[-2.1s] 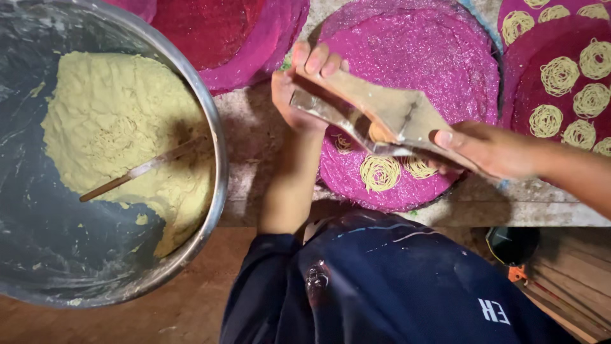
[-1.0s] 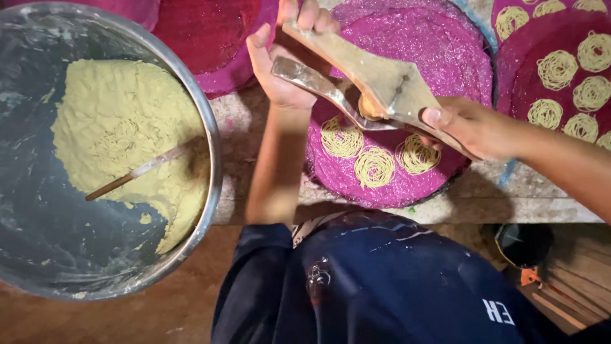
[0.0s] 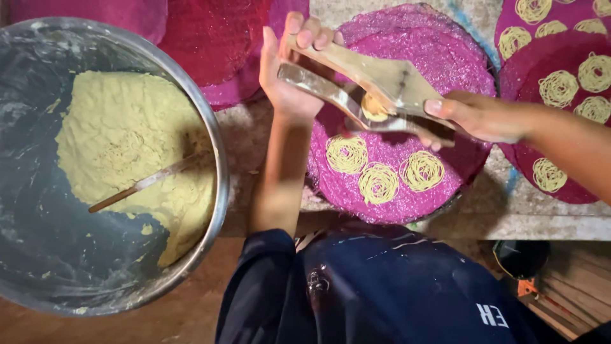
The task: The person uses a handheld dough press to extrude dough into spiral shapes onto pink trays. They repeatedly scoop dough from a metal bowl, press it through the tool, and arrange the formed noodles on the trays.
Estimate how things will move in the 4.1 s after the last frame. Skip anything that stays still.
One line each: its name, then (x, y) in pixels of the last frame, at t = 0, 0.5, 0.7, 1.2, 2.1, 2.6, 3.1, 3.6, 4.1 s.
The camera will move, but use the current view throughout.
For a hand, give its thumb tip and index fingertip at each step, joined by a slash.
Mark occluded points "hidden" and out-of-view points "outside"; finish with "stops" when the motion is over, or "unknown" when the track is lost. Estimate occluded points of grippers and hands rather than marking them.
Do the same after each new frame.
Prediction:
wooden dough press: (384, 94) (365, 75) (357, 82) (363, 77) (393, 45) (387, 42) (382, 36) (396, 27) (398, 14)
left hand: (259, 27)/(293, 30) (250, 12)/(271, 21) (236, 17)/(262, 25) (250, 16)/(270, 20) (306, 84)/(319, 55) outside outside outside (331, 2)/(356, 14)
right hand: (430, 104)/(425, 141) (401, 84)/(408, 107) (396, 93)/(405, 125) (404, 85)/(413, 116) (436, 66)/(434, 88) (426, 50)/(425, 75) (425, 36)/(425, 70) (440, 27)/(448, 70) (440, 20)/(453, 44)

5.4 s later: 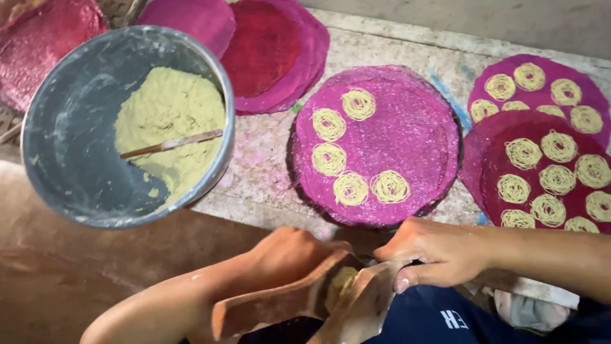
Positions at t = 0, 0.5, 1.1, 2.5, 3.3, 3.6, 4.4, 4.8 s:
wooden dough press: (344, 291) (230, 191) (105, 189) (170, 175) (128, 163) (123, 156) (163, 170) (171, 172)
wooden spatula: (172, 144) (172, 144) (200, 141) (202, 166) (188, 151) (217, 154) (236, 140) (234, 153)
left hand: (339, 260)/(346, 251) (203, 233)/(230, 237) (133, 195)/(99, 181) (199, 179)/(177, 149) (145, 168)/(96, 146) (149, 165)/(122, 147) (181, 182)/(158, 149) (185, 183)/(163, 150)
right hand: (404, 287)/(408, 274) (278, 119)/(272, 129) (227, 155)/(220, 144) (196, 169)/(184, 160) (203, 160)/(163, 146) (223, 169)/(201, 157) (207, 161)/(200, 159) (193, 179)/(190, 172)

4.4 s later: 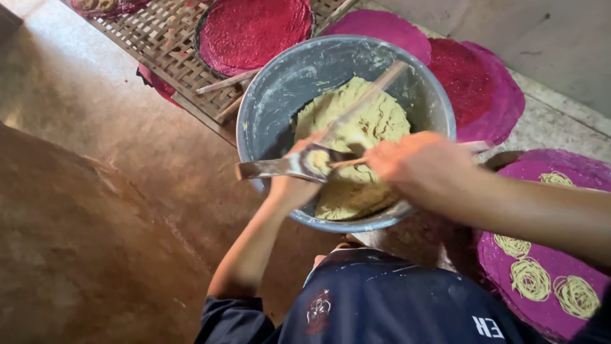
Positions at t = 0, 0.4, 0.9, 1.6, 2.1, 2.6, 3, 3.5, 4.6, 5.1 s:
wooden dough press: (320, 153) (324, 157) (370, 144) (569, 314) (596, 240) (588, 261) (590, 240) (572, 226) (587, 204) (605, 204)
wooden spatula: (406, 155) (383, 163) (358, 160) (327, 158) stops
left hand: (330, 171)/(324, 132) (330, 173)/(329, 135) (355, 200)/(366, 179) (576, 337)/(589, 306) (552, 192)/outside (504, 150)/(591, 110) (528, 164)/(549, 145) (508, 145)/(517, 145) (532, 114)/(556, 125) (484, 210)/(501, 196)
right hand: (393, 169)/(386, 164) (356, 176)/(355, 169) (415, 150)/(412, 97) outside outside/(575, 302) outside outside outside/(586, 299) outside/(602, 271) outside/(595, 256)

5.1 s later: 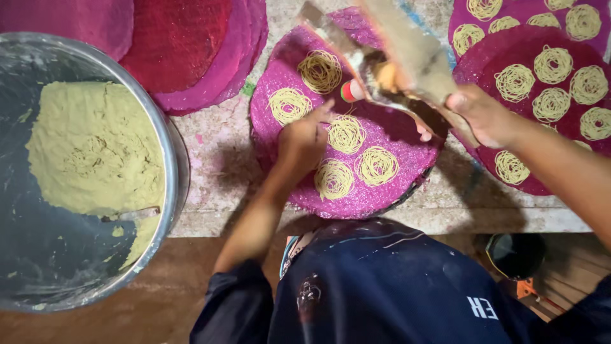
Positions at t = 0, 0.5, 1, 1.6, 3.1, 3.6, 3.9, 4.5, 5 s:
wooden dough press: (396, 67) (512, 114) (409, 118) (386, 144) (356, 103) (361, 82) (377, 72) (406, 95) (402, 100)
left hand: (320, 128)/(327, 100) (331, 140)/(339, 125) (367, 112)/(361, 69) (255, 107)/(306, 50) (256, 59)/(267, 58) (318, 85)/(334, 86) (316, 122)/(319, 93) (318, 41)/(338, 54) (314, 40)/(333, 52)
right hand: (451, 99)/(416, 119) (546, 186)/(466, 132) (455, 201)/(380, 156) (438, 150)/(416, 188) (397, 105)/(410, 137) (404, 91)/(403, 108) (418, 87)/(416, 106) (446, 109)/(455, 141) (441, 107)/(452, 140)

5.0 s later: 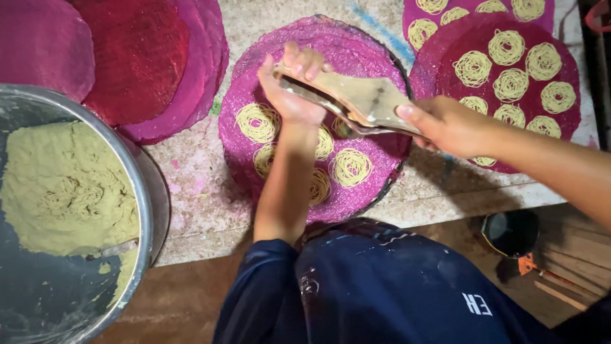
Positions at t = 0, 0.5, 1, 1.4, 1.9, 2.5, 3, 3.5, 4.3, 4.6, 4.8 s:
wooden dough press: (365, 105) (379, 99) (382, 83) (393, 67) (345, 65) (322, 62) (332, 57) (349, 32) (450, 65) (459, 93) (361, 92)
left hand: (270, 57)/(291, 66) (284, 53)/(304, 62) (341, 79)/(357, 86) (332, 130)/(333, 108) (256, 16)/(273, 29) (238, 12)/(251, 30) (247, 7)/(258, 25) (269, 15)/(315, 27) (309, 97)/(310, 66) (205, 135)/(195, 109) (186, 211)/(178, 192)
right hand: (403, 108)/(420, 137) (416, 100)/(423, 124) (419, 94)/(419, 88) (427, 85)/(421, 104) (383, 64)/(389, 84) (362, 58)/(368, 79) (373, 50)/(387, 81) (391, 32)/(401, 53) (463, 99)/(428, 119) (463, 134)/(434, 139) (372, 138)/(367, 120)

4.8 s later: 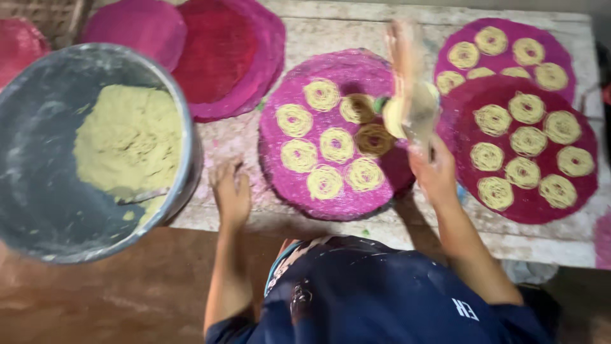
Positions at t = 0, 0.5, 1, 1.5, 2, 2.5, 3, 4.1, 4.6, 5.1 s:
wooden dough press: (411, 105) (210, 69) (234, 87) (234, 87) (234, 87) (234, 87) (234, 87) (213, 86) (222, 284) (174, 269)
round pink mesh tray: (339, 140) (339, 140) (358, 148) (352, 152) (341, 144) (500, 197) (485, 196) stops
round red mesh tray: (216, 50) (216, 50) (216, 50) (216, 50) (216, 50) (216, 50) (216, 50) (206, 118) (241, 138) (241, 138)
left hand: (243, 174)/(242, 157) (273, 179)/(279, 162) (290, 133)/(285, 111) (286, 126)/(290, 112) (288, 111)/(296, 92) (485, 139)/(505, 129) (314, 127)/(316, 112) (180, 229)/(163, 193) (228, 288)/(233, 258) (120, 275)/(131, 262)
right hand: (413, 147)/(411, 136) (230, 100)/(232, 82) (423, 130)/(430, 122) (423, 148)/(428, 142) (424, 137)/(430, 134) outside (499, 164)/(511, 155) (241, 119)/(240, 92) (245, 284)/(217, 243) (196, 279)/(209, 257)

